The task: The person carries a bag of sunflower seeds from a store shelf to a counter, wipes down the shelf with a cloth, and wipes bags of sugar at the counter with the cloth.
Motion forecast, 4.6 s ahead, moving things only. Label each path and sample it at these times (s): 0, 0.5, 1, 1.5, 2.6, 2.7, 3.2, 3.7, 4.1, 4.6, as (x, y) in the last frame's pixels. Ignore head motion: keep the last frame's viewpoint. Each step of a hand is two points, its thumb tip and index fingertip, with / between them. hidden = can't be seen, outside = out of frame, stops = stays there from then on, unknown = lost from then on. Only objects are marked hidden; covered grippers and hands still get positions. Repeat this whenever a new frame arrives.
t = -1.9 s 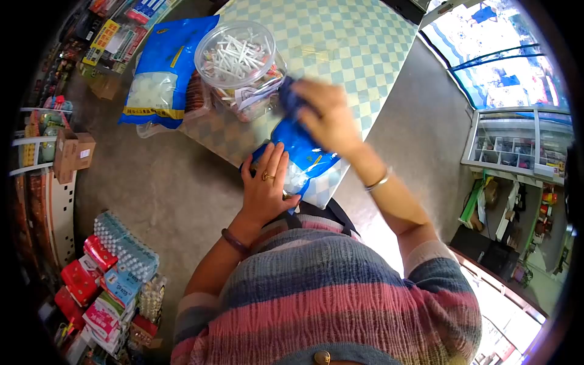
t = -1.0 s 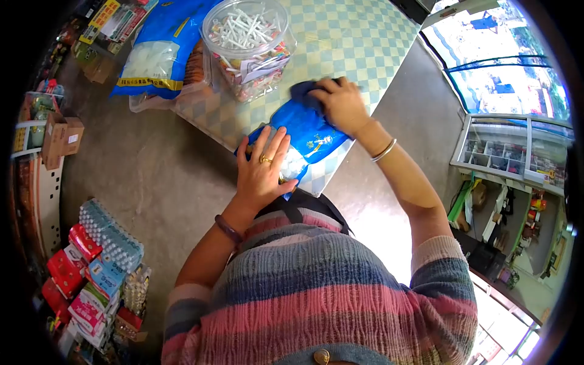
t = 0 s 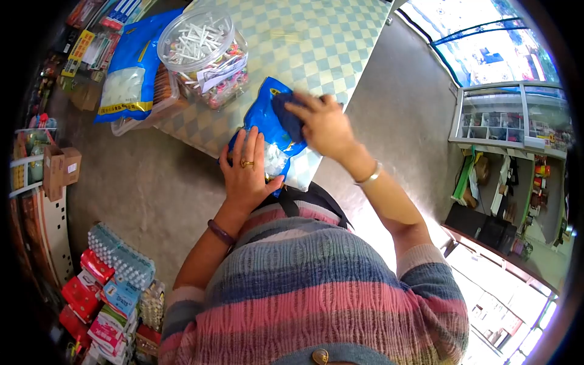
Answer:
blue bag of rock sugar: (272, 130) (276, 128) (282, 129) (281, 130) (282, 126) (277, 126) (264, 140) (270, 136) (278, 139) (308, 137)
dark blue cloth: (288, 114) (303, 139) (302, 177) (306, 147) (257, 124) (242, 133) (214, 197) (334, 156) (312, 156) (385, 152)
left hand: (283, 174)/(259, 136) (289, 178)/(259, 135) (286, 180)/(260, 135) (284, 185)/(261, 136) (244, 145)/(248, 121) (233, 161)/(238, 136) (211, 193)/(222, 192) (234, 157)/(230, 150) (270, 158)/(266, 146) (295, 148)/(303, 144)
right hand: (315, 121)/(296, 100) (325, 150)/(314, 129) (317, 186)/(303, 177) (312, 157)/(304, 152) (272, 191)/(270, 145) (273, 190)/(270, 145) (264, 203)/(258, 155) (367, 137)/(346, 119) (307, 158)/(322, 129) (386, 155)/(397, 124)

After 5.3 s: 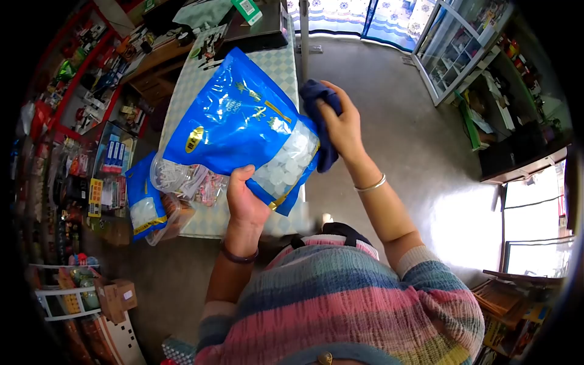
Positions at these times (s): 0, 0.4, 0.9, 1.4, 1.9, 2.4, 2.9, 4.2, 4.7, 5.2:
blue bag of rock sugar: (245, 130) (199, 127) (199, 143) (176, 135) (170, 137) (167, 138) (167, 138) (254, 100) (233, 157) (245, 180)
dark blue cloth: (319, 117) (293, 163) (299, 123) (307, 108) (242, 195) (265, 219) (262, 168) (343, 111) (281, 153) (285, 131)
left hand: (246, 164)/(260, 138) (206, 153)/(221, 123) (204, 172)/(223, 136) (171, 158)/(193, 123) (154, 165)/(183, 126) (141, 163)/(168, 115) (157, 169)/(182, 120) (198, 184)/(215, 147) (174, 176)/(222, 130) (210, 194)/(232, 165)
right hand: (323, 105)/(323, 85) (279, 151)/(274, 132) (283, 109)/(283, 97) (294, 125)/(290, 98) (247, 214)/(240, 180) (266, 219)/(249, 193) (241, 166)/(244, 132) (322, 104)/(328, 84) (260, 185)/(257, 119) (269, 119)/(270, 102)

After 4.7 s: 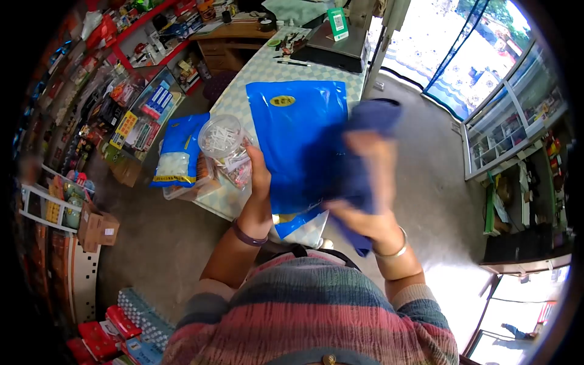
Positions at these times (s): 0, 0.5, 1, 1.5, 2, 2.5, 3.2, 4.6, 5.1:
blue bag of rock sugar: (297, 153) (295, 179) (298, 175) (302, 178) (279, 144) (281, 135) (279, 135) (299, 163) (313, 150)
dark blue cloth: (358, 169) (350, 151) (345, 119) (346, 102) (286, 194) (313, 189) (365, 155) (354, 130) (370, 124)
left hand: (243, 145)/(299, 126) (262, 177)/(289, 160) (276, 184)/(299, 161) (259, 157)/(308, 152) (245, 139)/(288, 125) (240, 117)/(271, 105) (250, 138)/(287, 131) (240, 157)/(286, 148) (260, 163)/(286, 139)
right hand: (328, 188)/(350, 133) (342, 135)/(346, 121) (336, 151)/(340, 106) (329, 104)/(338, 75) (296, 233)/(283, 201) (321, 208)/(319, 178) (362, 161)/(360, 145) (339, 127)/(351, 106) (360, 115)/(367, 105)

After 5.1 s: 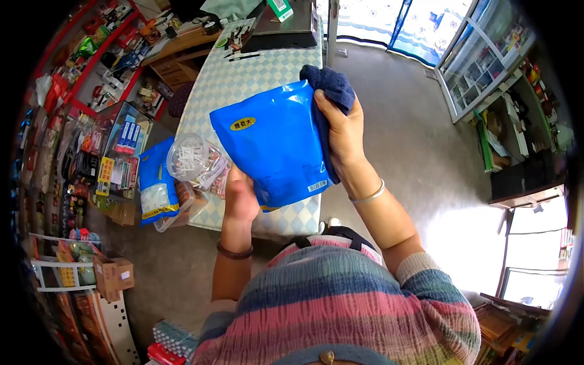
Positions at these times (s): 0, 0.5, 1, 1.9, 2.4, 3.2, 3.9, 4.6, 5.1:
blue bag of rock sugar: (276, 146) (279, 141) (284, 174) (305, 171) (320, 158) (285, 139) (269, 152) (180, 145) (162, 162)
dark blue cloth: (328, 99) (346, 89) (278, 127) (266, 129) (278, 132) (327, 91) (315, 97) (242, 163) (225, 197)
left hand: (225, 177)/(248, 141) (254, 164)/(258, 143) (257, 159)/(260, 155) (280, 150)/(306, 149) (277, 150)/(296, 139) (263, 187)/(279, 142) (262, 200)/(260, 149) (168, 167)/(191, 142) (159, 186)/(169, 163)
right hand: (313, 93)/(320, 80) (334, 82)/(344, 68) (288, 145)/(263, 98) (310, 109)/(290, 125) (304, 116)/(297, 108) (307, 73)/(321, 50) (322, 87)/(309, 57) (259, 188)/(231, 177) (246, 216)/(214, 198)

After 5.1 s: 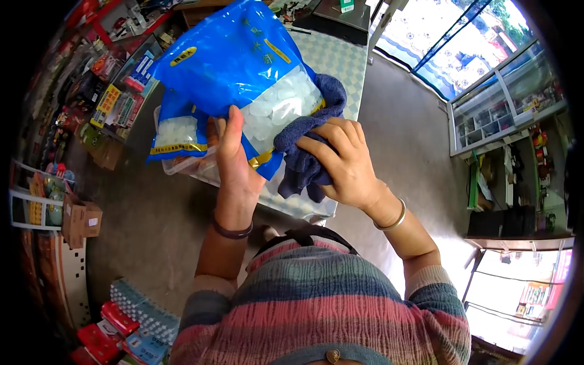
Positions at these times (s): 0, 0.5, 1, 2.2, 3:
blue bag of rock sugar: (245, 82) (240, 77) (279, 74) (292, 85) (310, 89)
dark blue cloth: (308, 144) (332, 145) (339, 176) (388, 164) (377, 132)
left hand: (231, 105)/(247, 87) (237, 102)/(245, 83) (277, 108)/(305, 90) (288, 119)/(297, 86) (325, 136)/(306, 101)
right hand: (319, 171)/(301, 140) (337, 178)/(338, 141) (347, 203)/(341, 165) (390, 180)/(386, 148) (379, 105)/(369, 93)

